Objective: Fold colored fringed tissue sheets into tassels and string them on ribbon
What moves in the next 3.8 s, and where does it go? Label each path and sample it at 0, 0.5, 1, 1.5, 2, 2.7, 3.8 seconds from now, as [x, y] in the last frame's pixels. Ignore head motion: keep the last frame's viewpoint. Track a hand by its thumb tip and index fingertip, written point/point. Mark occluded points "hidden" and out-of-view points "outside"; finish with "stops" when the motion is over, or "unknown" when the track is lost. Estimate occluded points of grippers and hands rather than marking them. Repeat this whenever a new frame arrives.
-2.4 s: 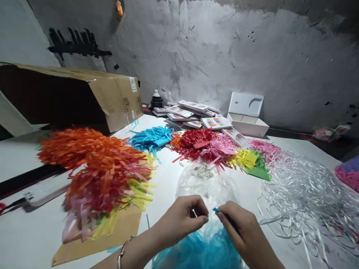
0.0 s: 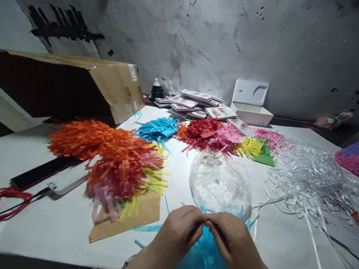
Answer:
light blue tissue tassel: [204, 245] [201, 237] [158, 168] stops
light blue fringed tissue sheet: hidden hidden [194, 235] [203, 239] [205, 235] [215, 246] [205, 237]
left hand: [201, 221]/[207, 227] [196, 210]/[200, 214] [173, 207]/[177, 192] [197, 267]/[201, 241] unknown
right hand: [211, 226]/[203, 223] [214, 223]/[212, 212] [209, 247]/[206, 236] [207, 267]/[206, 249] [210, 262]/[204, 257] [234, 261]/[235, 243] unknown

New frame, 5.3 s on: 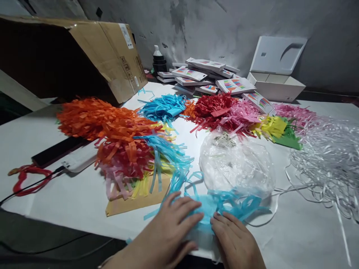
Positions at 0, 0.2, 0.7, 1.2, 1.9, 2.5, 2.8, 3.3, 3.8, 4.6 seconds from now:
light blue fringed tissue sheet: [206, 211] [207, 208] [211, 209] [207, 209] [202, 210] [202, 216] [203, 217] [201, 216] [201, 220] [206, 219]
left hand: [188, 231]/[201, 216] [191, 217]/[204, 216] [192, 203]/[197, 203] [196, 210]/[202, 202] [188, 202]/[189, 207] [195, 215]/[198, 221] [192, 218]/[192, 224] [194, 214]/[195, 220] [198, 214]/[197, 222] [203, 217]/[200, 223]
right hand: [223, 236]/[209, 226] [220, 223]/[213, 220] [226, 205]/[223, 196] [213, 220]/[206, 220] [217, 201]/[216, 210] [209, 221]/[204, 224] [219, 218]/[214, 221] [214, 218]/[207, 221] [212, 220]/[208, 229] [213, 222]/[208, 223]

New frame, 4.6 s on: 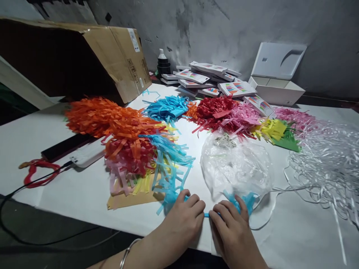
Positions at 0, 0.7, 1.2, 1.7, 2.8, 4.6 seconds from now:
light blue fringed tissue sheet: [206, 214] [211, 235] [213, 215] hidden [237, 197] [174, 179]
left hand: [203, 213]/[200, 218] [221, 232]/[214, 228] [213, 215]/[212, 218] [219, 191]/[224, 190] [231, 168]/[232, 170] [127, 167]/[134, 171]
right hand: [213, 217]/[208, 218] [223, 228]/[216, 223] unknown

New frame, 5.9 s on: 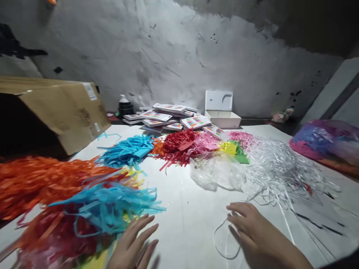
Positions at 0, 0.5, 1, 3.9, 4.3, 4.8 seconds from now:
white ribbon strand: [225, 238] [238, 256] [228, 215] [219, 230] [210, 216] [238, 256]
right hand: [236, 225]/[227, 220] outside [247, 219]/[242, 223] [251, 242]/[244, 248] [270, 221]/[264, 230] [235, 265]/[231, 198]

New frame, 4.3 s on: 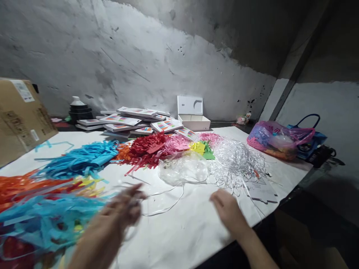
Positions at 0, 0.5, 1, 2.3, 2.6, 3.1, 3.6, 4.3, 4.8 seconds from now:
light blue fringed tissue sheet: [50, 218] [50, 218] [50, 218] [50, 218] [50, 218] [50, 218] [88, 211] [73, 194] [139, 179]
white ribbon strand: [165, 202] [183, 224] [167, 225] [161, 195] [148, 201] [123, 224] hidden hidden [100, 232]
bunch of multicolored tassels: [25, 250] [25, 250] [25, 250] [25, 250] [25, 250] outside outside outside [117, 183]
left hand: [141, 203]/[135, 206] [180, 206]/[180, 218] [165, 206]/[175, 204] unknown
right hand: [214, 197]/[211, 205] [180, 232]/[186, 185] [171, 209]/[178, 220] [227, 165]/[228, 162] [158, 229]/[156, 199] [123, 224]/[132, 211] [94, 204]/[96, 208] [44, 238]/[18, 229] [115, 178]/[119, 171]

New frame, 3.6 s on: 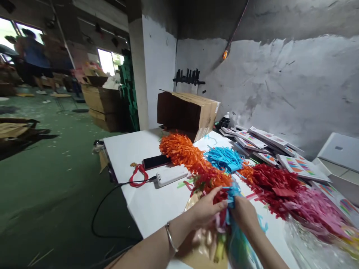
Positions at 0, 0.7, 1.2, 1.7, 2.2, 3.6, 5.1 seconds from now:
light blue fringed tissue sheet: [238, 213] [254, 204] [274, 219] [268, 220] [280, 235] stops
white ribbon strand: hidden hidden [237, 239] hidden hidden [261, 258] outside
bunch of multicolored tassels: [216, 194] [227, 193] [254, 202] [251, 198] [271, 206] stops
light green tissue tassel: [192, 187] [192, 187] [192, 187] [192, 187] [235, 185] [237, 187] [237, 187]
left hand: [229, 201]/[225, 187] [198, 229]/[205, 218] [200, 233]/[205, 219] [197, 233]/[205, 217] [190, 228]/[199, 216] [252, 229]/[253, 239] outside
right hand: [232, 203]/[230, 206] [216, 206]/[209, 187] [243, 189]/[245, 184] [238, 178]/[236, 170] [241, 194]/[243, 189] outside outside

